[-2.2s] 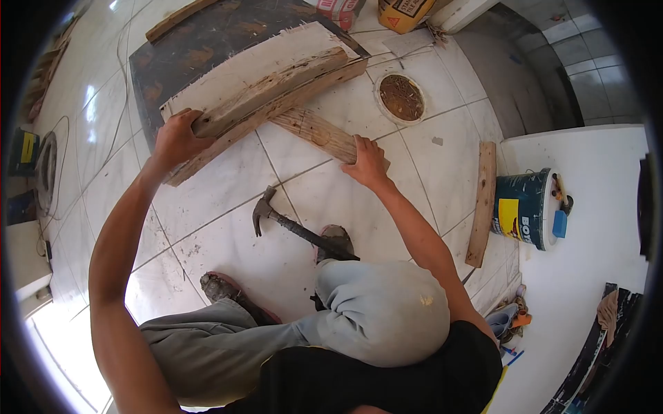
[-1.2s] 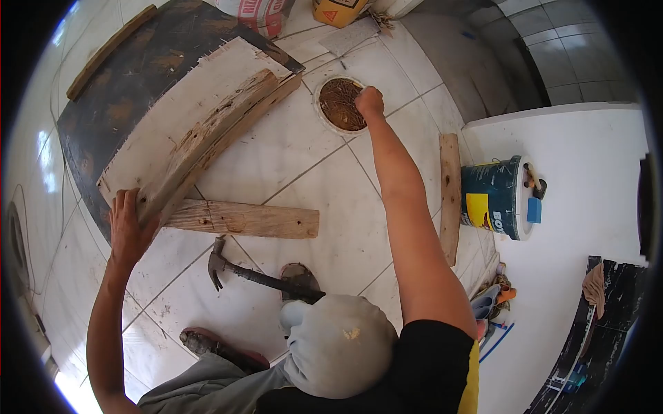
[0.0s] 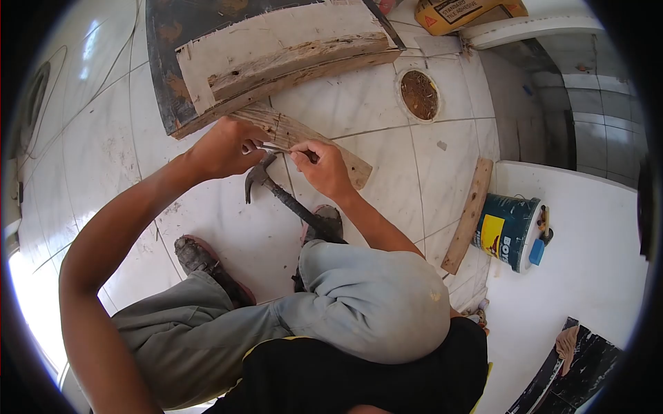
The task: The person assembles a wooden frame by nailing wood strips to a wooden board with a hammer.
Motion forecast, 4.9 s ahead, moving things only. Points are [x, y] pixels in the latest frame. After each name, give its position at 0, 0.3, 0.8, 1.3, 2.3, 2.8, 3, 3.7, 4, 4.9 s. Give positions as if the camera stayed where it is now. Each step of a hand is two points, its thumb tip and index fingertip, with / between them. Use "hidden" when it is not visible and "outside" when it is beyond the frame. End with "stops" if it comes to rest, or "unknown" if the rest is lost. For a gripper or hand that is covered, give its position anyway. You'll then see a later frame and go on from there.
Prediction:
claw hammer with black handle: [287, 199] [285, 198] [362, 187] [366, 182] [350, 143] [316, 106] [317, 102] [296, 71] outside [355, 28]
small metal nail: [278, 149] [270, 128] hidden hidden [255, 59] [273, 58] [271, 57] [265, 56] [264, 55] [271, 59]
left hand: [260, 150]/[266, 143] [270, 133]/[271, 130] [309, 143]/[308, 138] [313, 144]/[313, 140] [248, 45]/[249, 42] [258, 58]/[263, 54] [255, 36]/[261, 35] [250, 52]/[253, 58] [252, 52]/[256, 55] [256, 64]/[257, 52]
right hand: [294, 155]/[292, 154] [294, 192]/[301, 176] [355, 212]/[357, 215] [353, 196]/[356, 206] [345, 158]/[343, 177] [304, 106]/[318, 128] [303, 106]/[321, 125] [298, 58]/[315, 84] outside/[354, 10] [341, 47]/[347, 92]

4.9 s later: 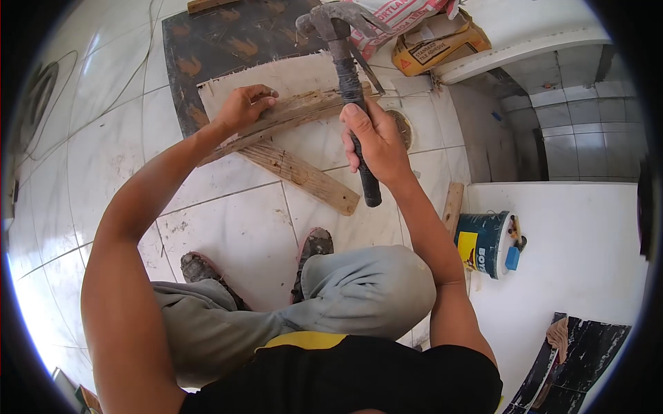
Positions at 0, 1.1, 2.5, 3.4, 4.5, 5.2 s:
claw hammer with black handle: [352, 91] [278, 107] outside [296, 47] [285, 27] outside
small metal nail: [273, 101] [250, 115] [250, 115] [250, 115] [250, 115] hidden
left hand: [270, 107]/[270, 96] [224, 138]/[216, 109] [227, 135]/[217, 111] [231, 140]/[221, 111] [230, 133]/[221, 109] [229, 134]/[222, 109]
right hand: [346, 106]/[346, 133] [271, 117]/[280, 147] outside/[308, 42] [301, 56]/[300, 103] [286, 39]/[296, 91] outside/[437, 6]

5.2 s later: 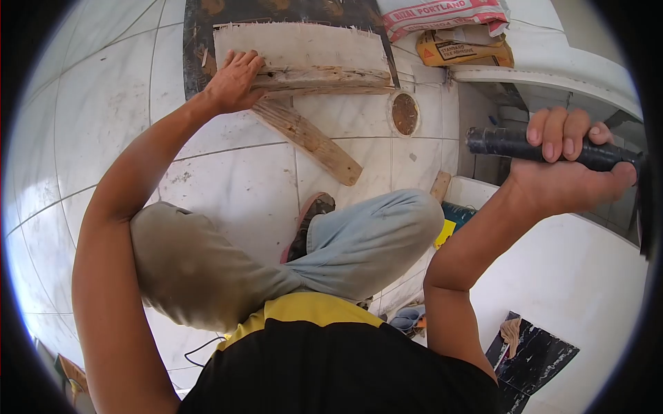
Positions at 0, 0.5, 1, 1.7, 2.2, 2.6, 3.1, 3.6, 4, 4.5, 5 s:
black plywood board with wood battens: [288, 26] [288, 26] [288, 26] [288, 26] [288, 26] [288, 26] [288, 26] [288, 26] [293, 24] [276, 28] [255, 41]
claw hammer with black handle: [596, 155] [607, 160] [570, 102] [542, 158] [438, 95] [410, 72] [514, 107] [401, 165] [384, 205] stops
left hand: [262, 90]/[260, 62] [259, 91]/[259, 64] [258, 95]/[257, 68] [257, 92]/[251, 68] [255, 91]/[250, 68] [253, 91]/[249, 68] [253, 90]/[250, 66] [327, 93]/[343, 64] [325, 84]/[338, 64] [263, 84]/[289, 51] [217, 127]/[244, 94]
right hand: [603, 150]/[548, 116] [618, 149]/[557, 123] [521, 97]/[465, 108] [484, 134]/[431, 125] [367, 109]/[355, 134] [368, 98]/[353, 123] [480, 105]/[463, 120] [389, 158]/[395, 161] [377, 199]/[383, 203] [390, 148]/[384, 150] [345, 81]/[340, 79]

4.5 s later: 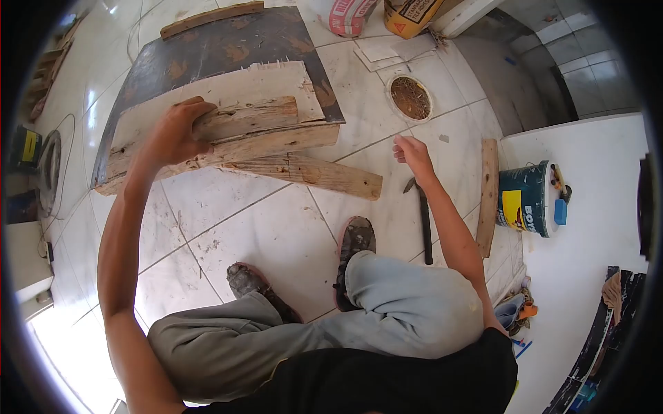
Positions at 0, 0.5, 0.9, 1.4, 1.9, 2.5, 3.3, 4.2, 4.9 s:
black plywood board with wood battens: [223, 88] [214, 108] [218, 101] [66, 106] [65, 142] [73, 144] [141, 68] [222, 76] [233, 84]
wood strip with nail holes: [300, 171] [300, 171] [300, 171] [300, 171] [300, 171] [275, 155] [292, 154] [292, 154] [276, 145]
left hand: [206, 149]/[213, 109] [192, 200]/[197, 164] [144, 220]/[135, 173] [32, 187]/[27, 156] unknown
right hand: [396, 140]/[395, 145] [298, 99]/[297, 100] [285, 42]/[276, 55] [235, 43]/[234, 55] [290, 93]/[290, 101] [303, 172]/[284, 139] unknown

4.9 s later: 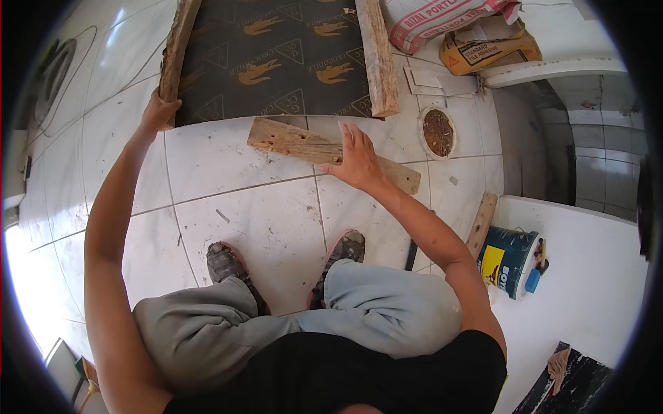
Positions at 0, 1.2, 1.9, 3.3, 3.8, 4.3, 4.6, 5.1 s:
wood strip with nail holes: [331, 153] [292, 122] [303, 99] [260, 134] [324, 125] [310, 122] [293, 118] [295, 121]
left hand: [180, 100]/[159, 86] [203, 159]/[211, 132] [189, 138]/[200, 80] [184, 157]/[178, 122] [187, 150]/[181, 124] [187, 153]/[183, 125] [183, 152]/[168, 109] [180, 124]/[172, 124]
right hand: [333, 154]/[352, 116] [383, 65]/[385, 67] [405, 94]/[404, 80] [360, 135]/[346, 106] [397, 111]/[413, 87] [378, 129]/[393, 98] [383, 130]/[412, 110] [372, 104]/[352, 110]

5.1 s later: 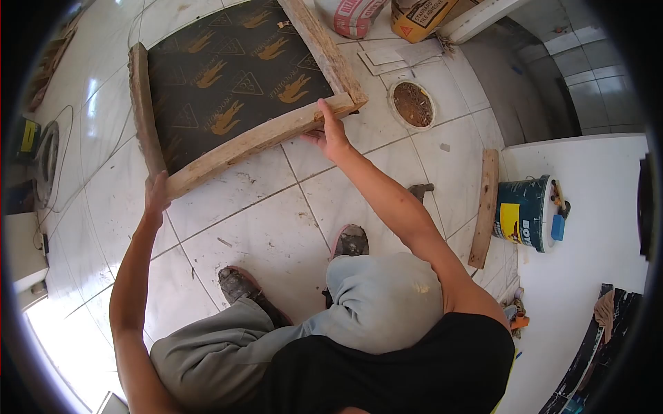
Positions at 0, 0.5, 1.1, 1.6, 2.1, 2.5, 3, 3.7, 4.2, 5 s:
wood strip with nail holes: [257, 139] [251, 151] [254, 151] [254, 149] [272, 135] [289, 129] [287, 129] [290, 127] [291, 127] [273, 133]
claw hammer with black handle: [420, 197] [420, 216] [291, 219] [244, 204] [328, 187] [394, 134] [393, 131] [385, 131] [366, 179] [379, 206]
left hand: [164, 172]/[160, 173] [188, 180]/[175, 160] [242, 172]/[237, 159] [239, 171]/[239, 155] [257, 171]/[253, 122] [264, 156]/[261, 129] [263, 154]/[260, 130] [264, 155]/[259, 130] [254, 138]/[245, 108] [181, 186]/[186, 187]
right hand: [323, 99]/[313, 111] [411, 199]/[427, 201] [302, 221]/[295, 207] [259, 202]/[253, 191] [335, 195]/[328, 189] [393, 146]/[389, 144] [386, 138]/[385, 146] [366, 120]/[371, 137] [356, 185]/[365, 182] [327, 96]/[324, 104]

